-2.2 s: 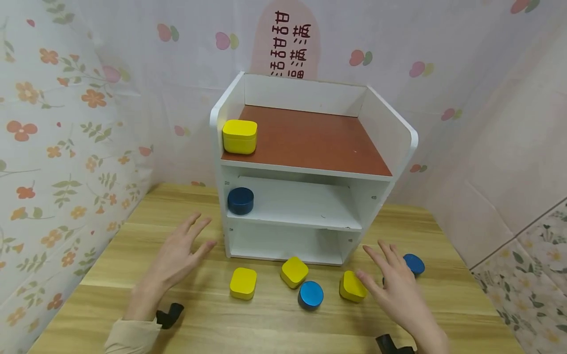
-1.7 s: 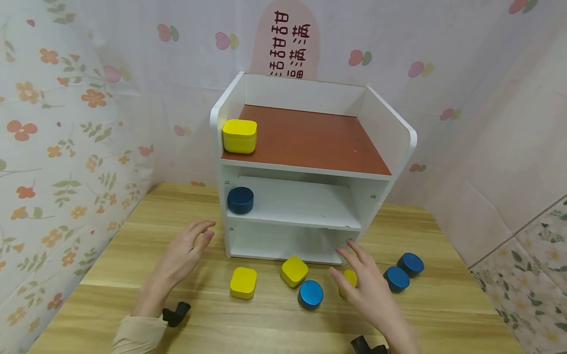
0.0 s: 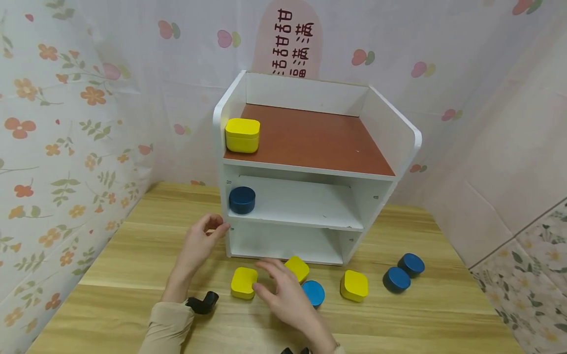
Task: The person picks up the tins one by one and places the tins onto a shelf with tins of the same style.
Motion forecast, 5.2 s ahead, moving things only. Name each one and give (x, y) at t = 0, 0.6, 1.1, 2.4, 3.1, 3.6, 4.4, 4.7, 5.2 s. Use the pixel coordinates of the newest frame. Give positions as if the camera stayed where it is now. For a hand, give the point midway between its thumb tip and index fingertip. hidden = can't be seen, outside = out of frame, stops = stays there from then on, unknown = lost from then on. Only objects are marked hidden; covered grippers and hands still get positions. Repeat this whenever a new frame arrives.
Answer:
yellow square tin: (244, 283) (243, 283) (244, 283) (253, 266) (276, 225) (285, 183) (291, 148) (291, 144) (287, 141)
right hand: (255, 275) (243, 276) (237, 279) (247, 266) (268, 228) (279, 184) (284, 144) (285, 139) (282, 135)

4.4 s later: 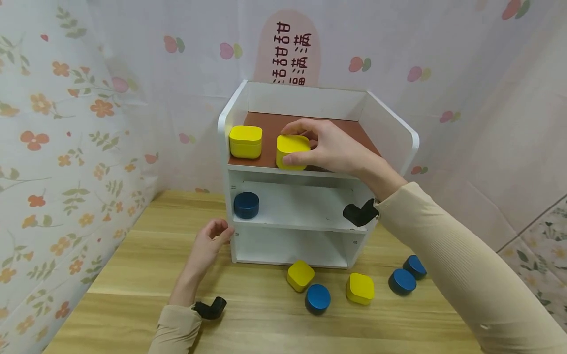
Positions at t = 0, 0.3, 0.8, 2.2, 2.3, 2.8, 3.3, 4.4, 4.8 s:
right hand: (285, 148) (286, 143) (283, 139) (327, 195) (333, 208) (367, 256) (372, 271) (360, 283) (359, 285)

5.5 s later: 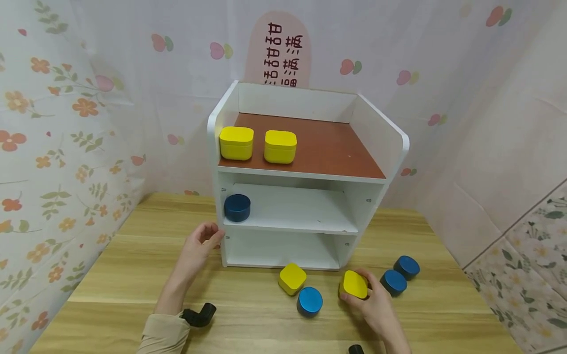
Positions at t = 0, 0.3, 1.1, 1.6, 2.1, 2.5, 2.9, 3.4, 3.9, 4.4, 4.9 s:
yellow square tin: (353, 286) (355, 285) (361, 270) (353, 208) (337, 160) (330, 149) stops
right hand: (352, 285) (353, 283) (359, 269) (350, 209) (332, 158) (326, 146) (324, 146) (325, 146) (327, 141) (331, 149) (335, 194)

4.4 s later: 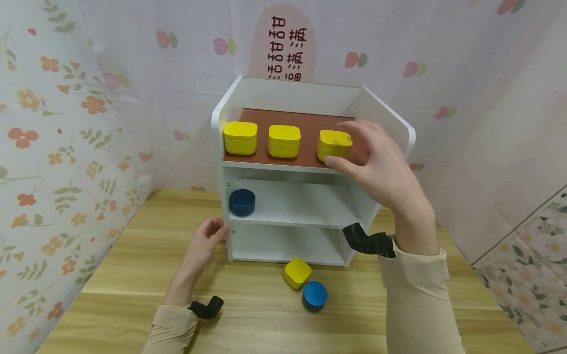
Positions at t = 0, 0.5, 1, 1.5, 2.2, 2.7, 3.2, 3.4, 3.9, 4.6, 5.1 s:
yellow square tin: (297, 272) (297, 272) (297, 272) (297, 272) (297, 272) (296, 272) (300, 268) (300, 265) (308, 257) (354, 231) (373, 207)
right hand: (335, 143) (339, 189) (329, 238) (316, 259) (299, 267) (298, 272) (301, 268) (302, 266) (312, 259) (356, 232) (378, 209)

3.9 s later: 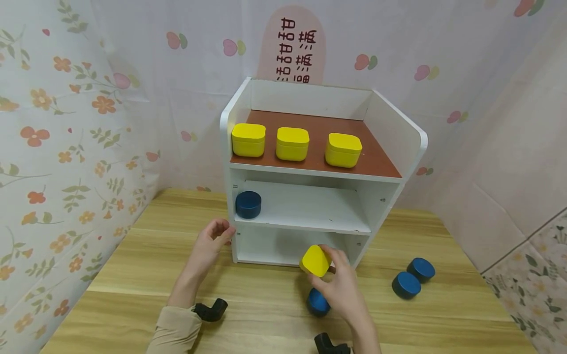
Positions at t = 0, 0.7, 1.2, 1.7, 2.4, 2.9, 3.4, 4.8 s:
yellow square tin: (315, 262) (363, 236) (383, 212) (389, 181) (390, 153) (387, 155) stops
right hand: (318, 263) (365, 237) (387, 214) (394, 184) (393, 153) (389, 154) (384, 153) (409, 179)

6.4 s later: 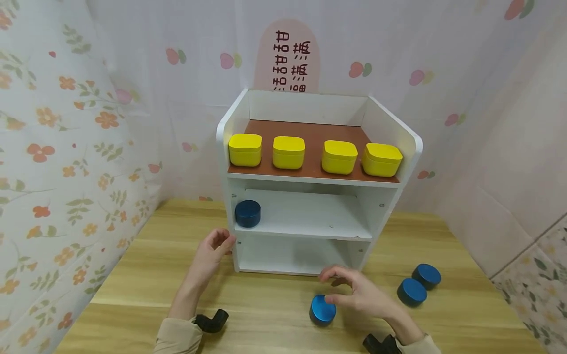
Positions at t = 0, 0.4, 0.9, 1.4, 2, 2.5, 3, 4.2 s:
blue round tin: (322, 310) (322, 310) (322, 310) (322, 310) (323, 307) (320, 297) (322, 284) (293, 229)
right hand: (327, 292) (324, 301) (324, 310) (325, 311) (324, 310) (321, 300) (323, 286) (292, 230)

